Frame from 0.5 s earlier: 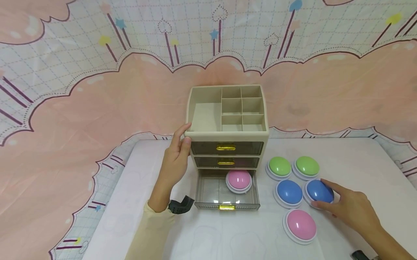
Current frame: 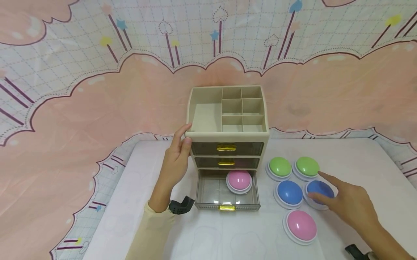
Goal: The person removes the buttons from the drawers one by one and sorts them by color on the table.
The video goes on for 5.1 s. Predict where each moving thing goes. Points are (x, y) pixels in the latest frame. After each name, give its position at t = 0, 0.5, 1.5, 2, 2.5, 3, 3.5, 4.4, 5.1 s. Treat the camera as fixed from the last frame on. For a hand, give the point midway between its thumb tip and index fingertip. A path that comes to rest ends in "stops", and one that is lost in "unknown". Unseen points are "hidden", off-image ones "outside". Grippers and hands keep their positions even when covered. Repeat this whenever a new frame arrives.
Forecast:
pink round button: (239, 181) (239, 181) (238, 181) (233, 186) (233, 186) (234, 186) (236, 186) (241, 185) (296, 191)
right hand: (309, 185) (270, 181) (228, 183) (227, 187) (225, 188) (226, 187) (228, 186) (234, 185) (289, 192)

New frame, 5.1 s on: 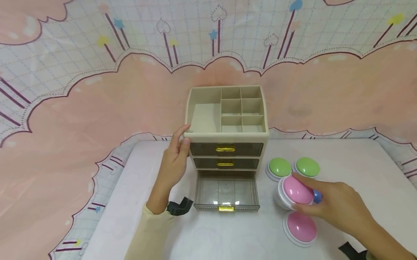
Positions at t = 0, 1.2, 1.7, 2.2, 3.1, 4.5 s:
pink round button: (296, 192) (337, 224) (335, 227) (336, 228) (335, 228) (335, 231)
right hand: (289, 193) (329, 222) (326, 227) (328, 229) (326, 229) (233, 204)

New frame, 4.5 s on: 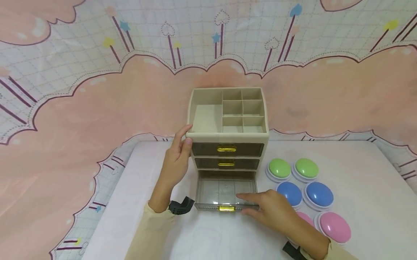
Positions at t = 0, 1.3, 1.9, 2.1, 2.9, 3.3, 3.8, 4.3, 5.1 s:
translucent drawer with gold handle: (227, 192) (227, 188) (227, 182) (227, 182) (226, 183) (226, 184) (226, 183) (224, 176) (224, 172)
right hand: (234, 204) (234, 200) (234, 186) (234, 185) (222, 192) (219, 194) (218, 190) (217, 180) (218, 177)

